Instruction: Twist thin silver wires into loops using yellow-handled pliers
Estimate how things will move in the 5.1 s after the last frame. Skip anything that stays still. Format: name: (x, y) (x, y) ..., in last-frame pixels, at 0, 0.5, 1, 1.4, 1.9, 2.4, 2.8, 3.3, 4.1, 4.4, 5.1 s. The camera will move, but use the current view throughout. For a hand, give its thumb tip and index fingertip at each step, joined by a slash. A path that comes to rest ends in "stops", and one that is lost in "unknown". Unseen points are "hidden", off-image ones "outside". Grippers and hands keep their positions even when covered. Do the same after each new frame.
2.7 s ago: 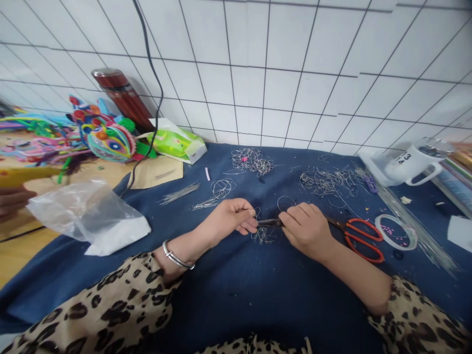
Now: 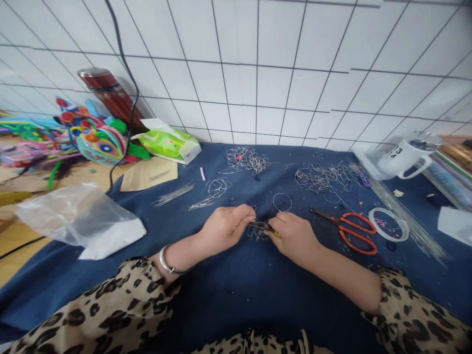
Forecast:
yellow-handled pliers: (266, 227) (269, 227) (272, 219) (276, 211) (277, 212) (277, 213) (277, 211) (273, 221) (271, 223) (271, 223) (268, 225)
thin silver wire piece: (251, 221) (254, 221) (244, 204) (250, 209) (253, 210) (253, 210) hidden hidden hidden hidden hidden
left hand: (251, 217)/(254, 219) (250, 222)/(255, 220) (237, 195)/(241, 199) (247, 206)/(250, 209) (251, 228)/(247, 228) (246, 218)/(249, 220) (248, 212)/(253, 216) (250, 219)/(251, 226) (252, 222)/(253, 227) (254, 216)/(251, 212) (252, 221)/(253, 218)
right hand: (269, 230)/(273, 229) (267, 232)/(272, 230) (272, 222)/(274, 220) (274, 216)/(276, 215) (275, 216)/(276, 216) (274, 217)/(277, 217) (280, 214)/(279, 212) (283, 220)/(277, 214) (281, 221)/(277, 217) (281, 221)/(277, 218) (278, 224)/(279, 226)

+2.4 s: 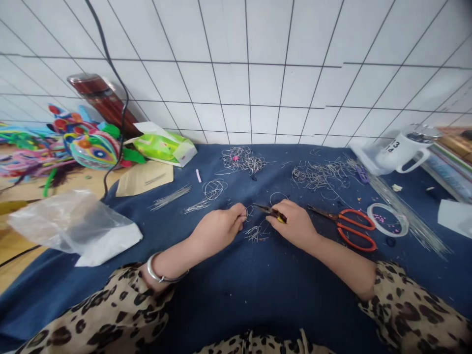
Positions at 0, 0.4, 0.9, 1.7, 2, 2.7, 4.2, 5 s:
yellow-handled pliers: (274, 212) (274, 211) (269, 220) (267, 223) (266, 223) (265, 225) (264, 223) (259, 228)

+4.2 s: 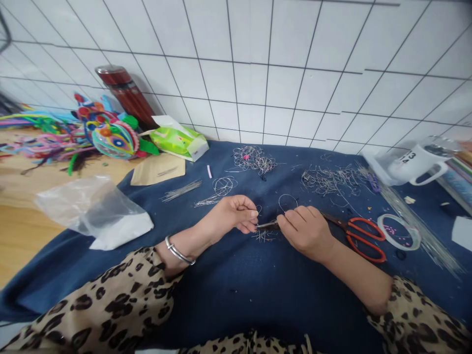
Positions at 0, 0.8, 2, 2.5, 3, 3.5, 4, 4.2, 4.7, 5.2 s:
yellow-handled pliers: (274, 224) (269, 229) (268, 231) (272, 231) (276, 230) (275, 219) (284, 211) (285, 209) (285, 211) (288, 212)
thin silver wire piece: (257, 222) (256, 227) (256, 225) (262, 227) (267, 228) (256, 207) (260, 215) hidden hidden hidden
left hand: (259, 214)/(256, 212) (260, 215)/(257, 213) (257, 217)/(257, 216) (261, 224)/(264, 220) (258, 232)/(268, 227) (252, 204)/(253, 205) (259, 215)/(263, 215) (270, 225)/(269, 223) (275, 224)/(274, 227) (274, 226)/(277, 222)
right hand: (285, 224)/(280, 220) (281, 228)/(276, 223) (277, 233)/(279, 235) (275, 236)/(281, 235) (276, 237)/(280, 233) (277, 224)/(279, 221) (281, 215)/(282, 212) (282, 213)/(282, 211) stops

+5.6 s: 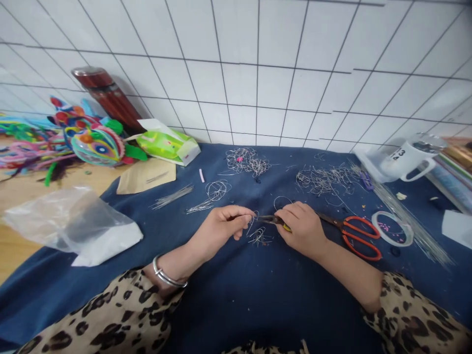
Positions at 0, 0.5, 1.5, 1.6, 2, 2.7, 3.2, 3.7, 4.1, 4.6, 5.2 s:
yellow-handled pliers: (275, 220) (271, 223) (270, 225) (270, 226) (268, 227) (268, 229) (267, 229) (267, 231) (275, 238) (274, 232) (271, 230)
thin silver wire piece: (251, 221) (249, 221) (251, 226) (252, 226) (250, 228) (250, 230) (249, 229) (250, 229) (260, 238) (258, 231) (251, 225)
left hand: (251, 217)/(255, 216) (247, 214)/(245, 219) (251, 219)/(248, 219) (252, 220)/(250, 218) (251, 218)/(246, 221) (250, 218)/(245, 221) (249, 216)/(244, 218) (248, 221)/(247, 223) (252, 238)/(258, 238) (253, 231)/(255, 232) (247, 217)/(247, 221)
right hand: (280, 221)/(278, 216) (281, 225)/(276, 218) (282, 223)/(277, 219) (282, 224)/(276, 220) (281, 225)/(274, 223) (280, 226)/(275, 223) (279, 228)/(275, 225) (277, 230)/(279, 232) (276, 245)/(282, 241) (275, 240)/(280, 237) (274, 231)/(275, 229)

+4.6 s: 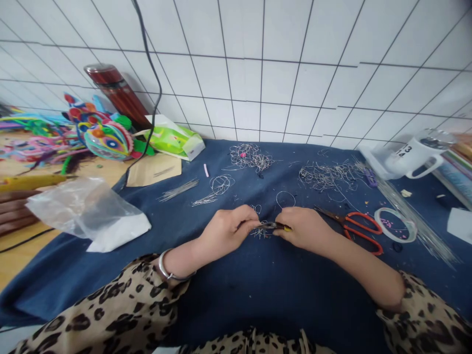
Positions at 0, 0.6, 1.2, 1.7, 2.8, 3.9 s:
yellow-handled pliers: (276, 225) (273, 223) (274, 225) (268, 225) (263, 232) (273, 235)
thin silver wire piece: (260, 223) (254, 217) (255, 220) (251, 222) (251, 231) (265, 232)
left hand: (256, 222)/(258, 224) (250, 210)/(250, 213) (249, 216)/(252, 221) (253, 211)/(249, 213) (256, 218)/(252, 220) (259, 244)/(265, 236)
right hand: (277, 233)/(282, 230) (276, 224)/(277, 222) (275, 227)/(277, 224) (278, 224)/(274, 221) (274, 230)/(272, 226) (274, 237)/(279, 238)

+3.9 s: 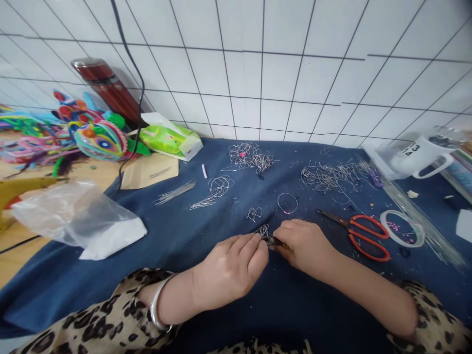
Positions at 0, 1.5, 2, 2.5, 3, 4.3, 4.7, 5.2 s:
yellow-handled pliers: (275, 242) (284, 212) (284, 213) (283, 214) (282, 216) (280, 219) (278, 226) (276, 229)
thin silver wire piece: (266, 241) (249, 217) (251, 214) stops
thin silver wire piece: hidden hidden hidden (264, 234) (264, 234) (255, 226) stops
left hand: (260, 255)/(267, 246) (240, 213)/(252, 215) (242, 216)/(252, 213) (259, 231)/(267, 227) (259, 231)/(265, 230) (254, 218)/(256, 218) (254, 217)/(251, 224) (254, 219)/(253, 224)
right hand: (276, 245)/(281, 245) (283, 215)/(283, 213) (283, 217)/(283, 215) (282, 220)/(282, 216) (281, 221)/(282, 218) (287, 220)/(284, 217) (287, 225)/(283, 219) (286, 227)/(281, 223)

